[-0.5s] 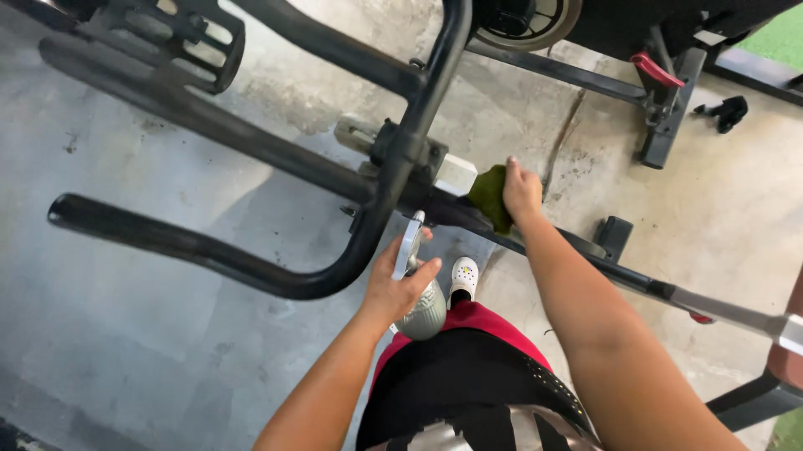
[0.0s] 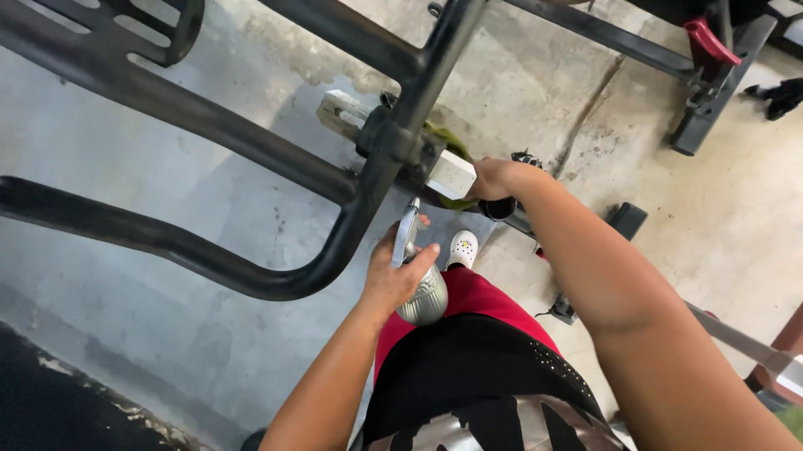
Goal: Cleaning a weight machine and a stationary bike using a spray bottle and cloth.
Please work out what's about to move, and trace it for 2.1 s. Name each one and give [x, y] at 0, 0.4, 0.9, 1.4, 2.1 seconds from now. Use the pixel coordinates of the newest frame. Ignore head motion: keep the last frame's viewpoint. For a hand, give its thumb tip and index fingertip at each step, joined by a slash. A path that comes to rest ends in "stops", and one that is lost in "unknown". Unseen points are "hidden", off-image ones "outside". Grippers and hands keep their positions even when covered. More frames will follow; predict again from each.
grey spray bottle: [420, 286] [418, 278] [382, 301] [360, 303] [343, 310]
olive green cloth: [457, 169] [457, 152] [378, 159] [396, 180] [425, 204]
left hand: [434, 249]/[425, 223] [432, 243]/[421, 221] [400, 270]/[395, 246] [381, 272]/[377, 245] [369, 287]/[370, 253]
right hand: [465, 201]/[457, 188] [454, 161]/[443, 143] [387, 162]/[386, 160] [400, 190]/[399, 183] [388, 186]/[380, 184]

